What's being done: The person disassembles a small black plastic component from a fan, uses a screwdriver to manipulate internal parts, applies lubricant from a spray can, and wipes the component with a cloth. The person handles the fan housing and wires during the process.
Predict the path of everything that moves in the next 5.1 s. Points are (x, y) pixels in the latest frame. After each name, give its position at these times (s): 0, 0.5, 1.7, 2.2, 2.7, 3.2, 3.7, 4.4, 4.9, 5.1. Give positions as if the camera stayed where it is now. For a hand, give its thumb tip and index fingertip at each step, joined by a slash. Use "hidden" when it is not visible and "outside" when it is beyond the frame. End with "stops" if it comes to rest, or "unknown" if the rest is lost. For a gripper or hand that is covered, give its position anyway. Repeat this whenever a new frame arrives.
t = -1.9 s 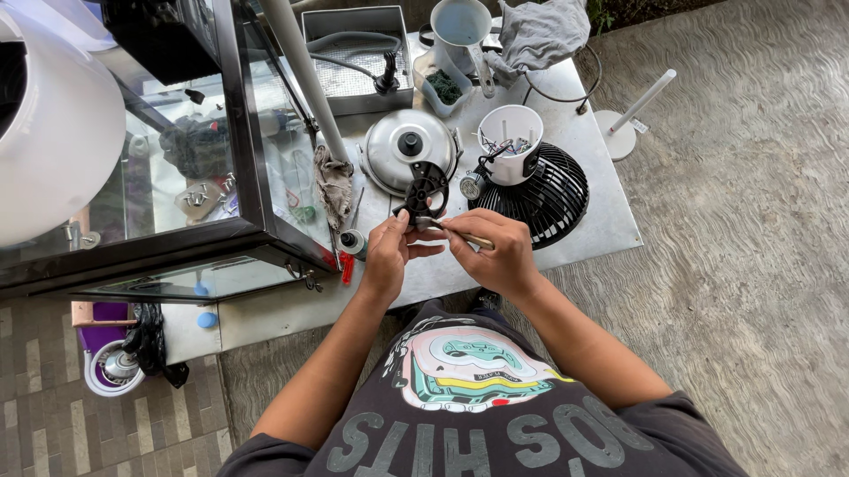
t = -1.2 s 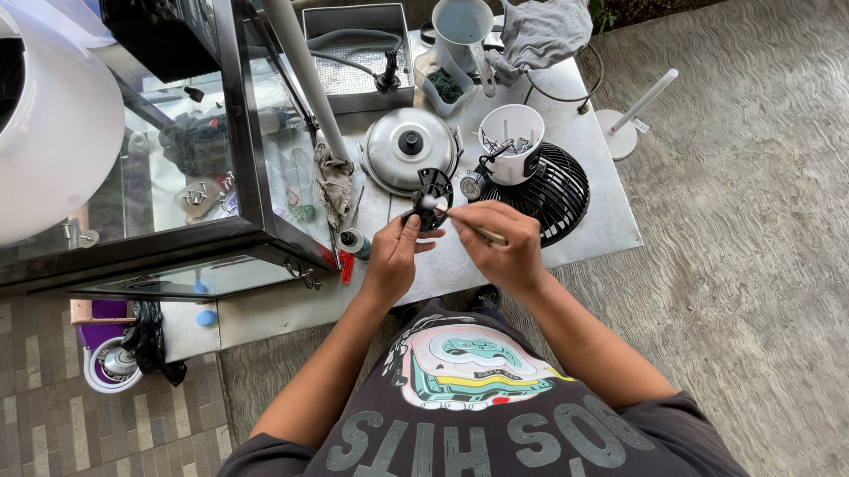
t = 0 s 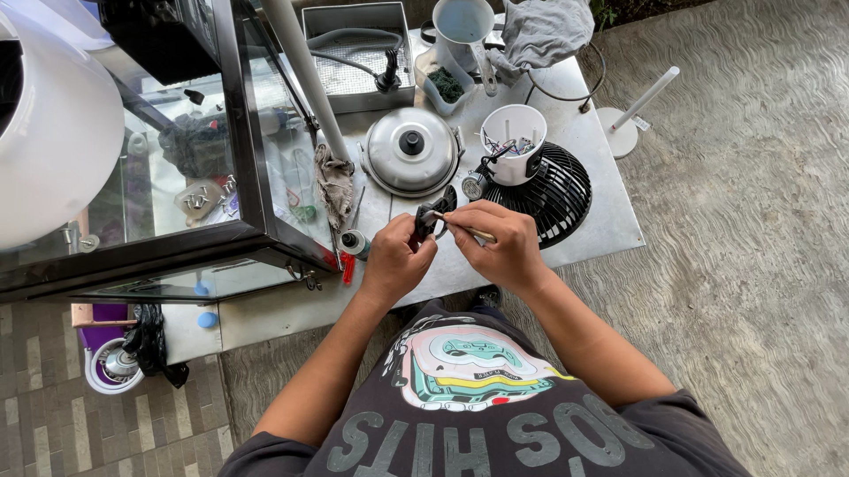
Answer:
black plastic fan component: (431, 213) (437, 212) (426, 208) (426, 207) (429, 200) (427, 205) (426, 206) (423, 207) (456, 213) (465, 210)
small wooden-handled brush: (462, 227) (447, 241) (463, 223) (463, 227) (477, 204) (482, 204) (473, 218) (523, 206) (513, 216) (520, 207)
left hand: (430, 238)/(421, 239) (431, 232)/(421, 238) (424, 225)/(418, 230) (424, 223)/(419, 227) (424, 221)/(419, 223) (419, 222)/(413, 227) (419, 223)/(415, 227) (410, 223)/(416, 217) (443, 223)/(449, 201) (477, 247)/(459, 200)
right hand: (453, 228)/(448, 216) (444, 244)/(440, 233) (452, 225)/(448, 215) (451, 229)/(448, 218) (469, 206)/(465, 196) (473, 204)/(471, 194) (466, 218)/(459, 209) (511, 200)/(509, 187) (485, 217)/(485, 201) (494, 208)/(495, 199)

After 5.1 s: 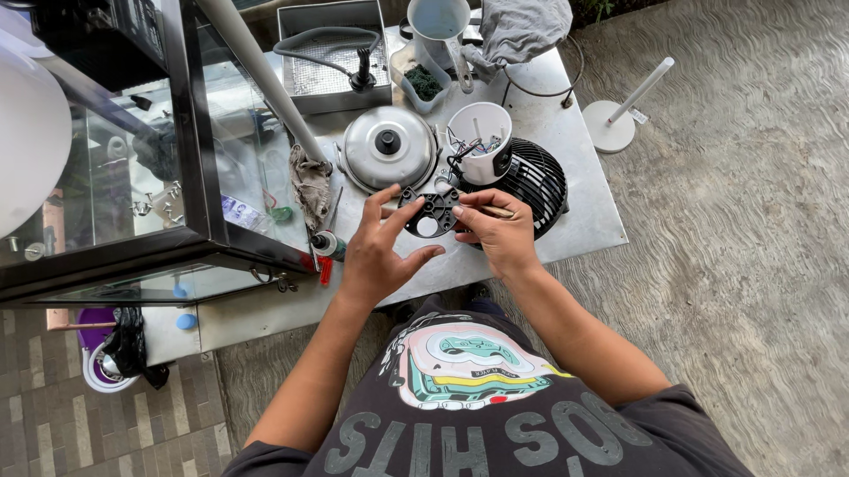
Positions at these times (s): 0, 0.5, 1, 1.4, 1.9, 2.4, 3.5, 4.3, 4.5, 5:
black plastic fan component: (428, 211) (434, 198) (450, 200) (447, 210) (451, 217) (464, 220) (453, 214) (414, 233) (378, 258) (321, 296)
small wooden-handled brush: (487, 208) (509, 181) (504, 187) (518, 170) (506, 201) (510, 191) (500, 226) (467, 236) (440, 235) hidden
left hand: (437, 249)/(418, 202) (432, 212)/(433, 198) (446, 212)/(446, 198) (442, 222)/(443, 210) (447, 227)/(447, 216) (464, 225)/(462, 212) (455, 242)/(437, 199) (431, 264)/(408, 239) (391, 282)/(374, 264) (329, 308)/(314, 298)
right hand: (460, 209)/(462, 200) (507, 186)/(493, 169) (502, 192)/(493, 184) (509, 168)/(501, 162) (501, 205)/(489, 201) (502, 197)/(491, 188) (493, 235)/(478, 232) (470, 244)/(456, 239) (440, 238)/(437, 231) (357, 250)/(356, 218)

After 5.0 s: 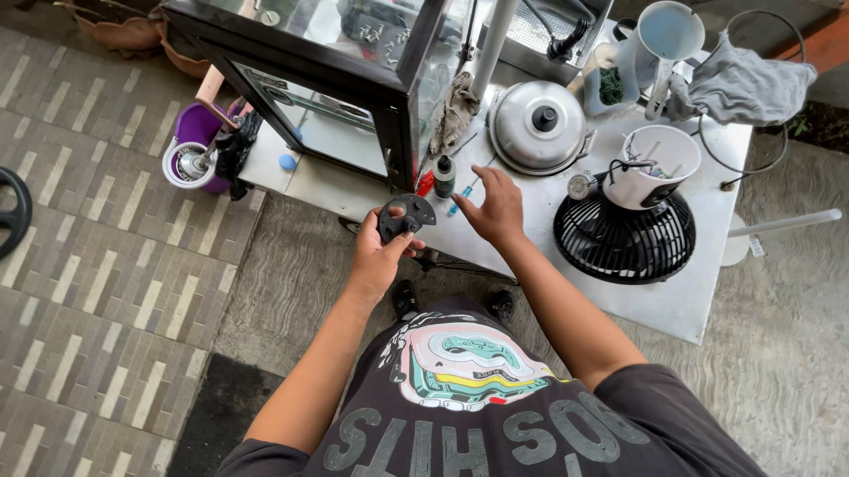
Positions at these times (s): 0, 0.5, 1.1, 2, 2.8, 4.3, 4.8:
black plastic fan component: (407, 217) (415, 212) (555, 248) (742, 351) (775, 365) (665, 303) (448, 252)
green spray bottle: (444, 178) (476, 194) (625, 329) outside outside (715, 393) (528, 262)
left hand: (408, 232)/(400, 215) (415, 227)/(415, 199) (544, 251)/(554, 244) (729, 327)/(742, 333) (759, 314)/(775, 348) (615, 265)/(656, 285) (398, 246)/(438, 240)
right hand: (456, 198)/(474, 169) (468, 195)/(488, 175) (639, 315)/(636, 289) outside/(781, 451) (806, 459)/(770, 461) (741, 382)/(720, 351) (505, 261)/(516, 245)

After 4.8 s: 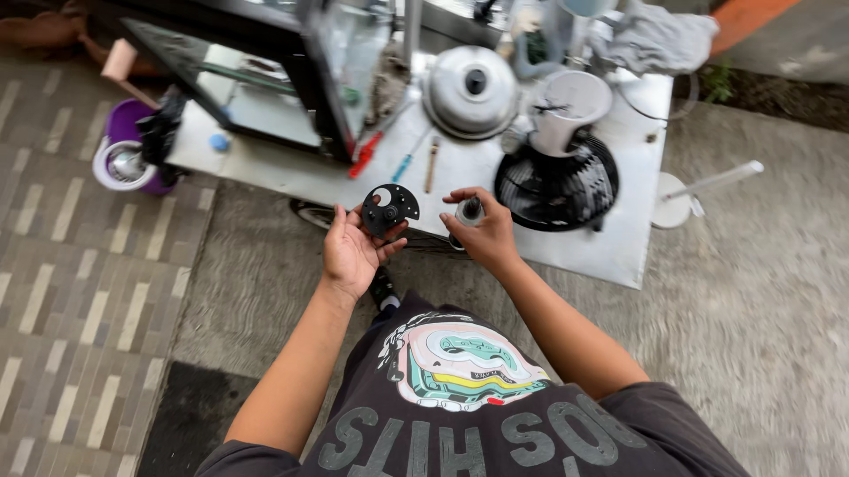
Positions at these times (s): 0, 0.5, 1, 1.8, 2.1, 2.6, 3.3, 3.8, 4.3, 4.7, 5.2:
black plastic fan component: (389, 209) (298, 186) (307, 163) (330, 135) (333, 132) (350, 136) (457, 168) (545, 235) (571, 254) (581, 255) (574, 241)
green spray bottle: (468, 215) (370, 140) (365, 132) stops
stained beige rag: (389, 83) (389, 83) (389, 83) (384, 83) (389, 61) (429, 96) (473, 221) (581, 268) (599, 293) (627, 282) (618, 272)
left hand: (336, 204)/(378, 199) (243, 182)/(288, 178) (268, 152)/(308, 153) (308, 137)/(321, 129) (323, 135)/(328, 125) (351, 146)/(353, 128) (464, 181)/(462, 153) (563, 256)/(561, 233) (584, 265)/(581, 232) (593, 262)/(590, 228) (587, 252)/(588, 223)
right hand: (445, 216)/(455, 199) (348, 141)/(360, 120) (394, 91)/(407, 88) (386, 84)/(393, 86) (399, 65)/(399, 55) (430, 102)/(426, 83) (477, 238)/(480, 208) (562, 277)/(581, 265) (583, 306)/(586, 301) (593, 291)/(618, 277) (595, 280)/(604, 267)

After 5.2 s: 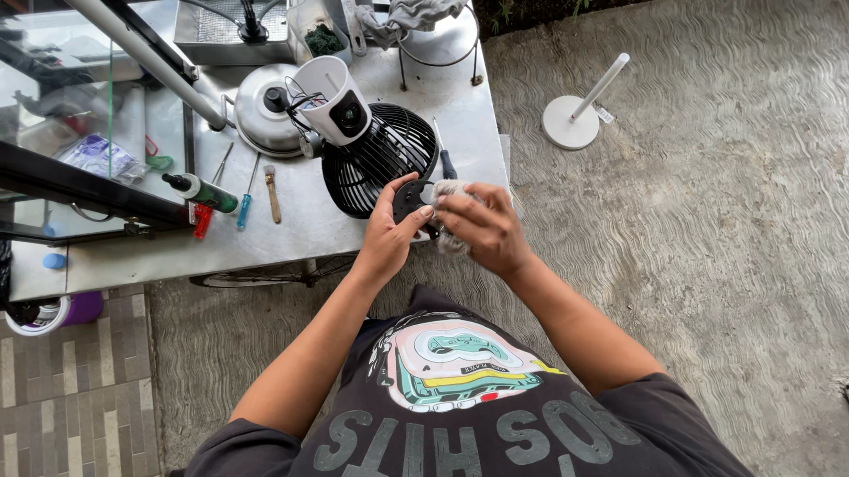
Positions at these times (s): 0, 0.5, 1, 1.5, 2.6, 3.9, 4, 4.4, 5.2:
black plastic fan component: (413, 203) (416, 202) (404, 186) (414, 196) (419, 203) (419, 250) (416, 247) (420, 247) (410, 230)
stained beige rag: (452, 215) (468, 182) (426, 238) (429, 235) (438, 258) (456, 233) (457, 236) (460, 239) (451, 254)
left hand: (426, 208)/(421, 179) (416, 204)/(412, 172) (409, 196)/(410, 197) (417, 207)/(422, 204) (410, 211)/(420, 217) (430, 234)/(434, 242) (429, 229)/(431, 240) (435, 235)/(433, 246) (435, 230)/(435, 238)
right hand: (442, 231)/(441, 216) (454, 186)/(467, 168) (431, 246)/(418, 239) (427, 245)/(426, 240) (423, 276)/(430, 258) (438, 252)/(457, 233) (437, 243)/(454, 233) (435, 255)/(459, 235) (432, 263)/(447, 259)

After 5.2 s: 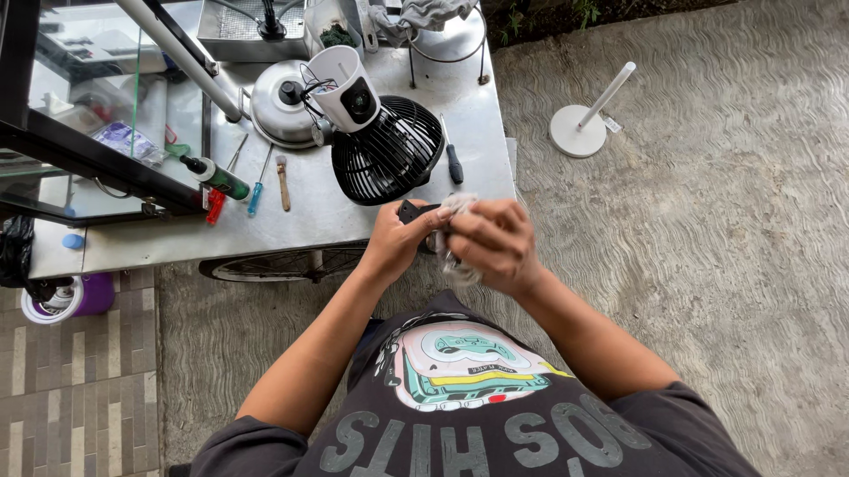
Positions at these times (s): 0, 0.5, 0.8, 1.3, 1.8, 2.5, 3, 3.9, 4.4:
black plastic fan component: (417, 216) (421, 216) (414, 203) (421, 209) (408, 207) (405, 202) (421, 224) (429, 227) (426, 212)
stained beige rag: (456, 236) (499, 203) (467, 222) (474, 221) (479, 218) (472, 195) (445, 206) (461, 188) (469, 195)
left hand: (441, 215)/(440, 225) (425, 213)/(413, 231) (440, 213)/(435, 218) (448, 225)/(443, 225) (419, 211)/(413, 224) (411, 196)/(416, 201) (445, 229)/(437, 231) (451, 255)/(433, 249) (449, 235)/(428, 216)
right hand: (438, 244)/(452, 241) (478, 204)/(500, 182) (450, 229)/(457, 210) (455, 229)/(459, 205) (464, 227)/(471, 209) (464, 210)/(466, 176) (455, 217)/(431, 193) (449, 201)/(458, 171) (454, 202)/(467, 184)

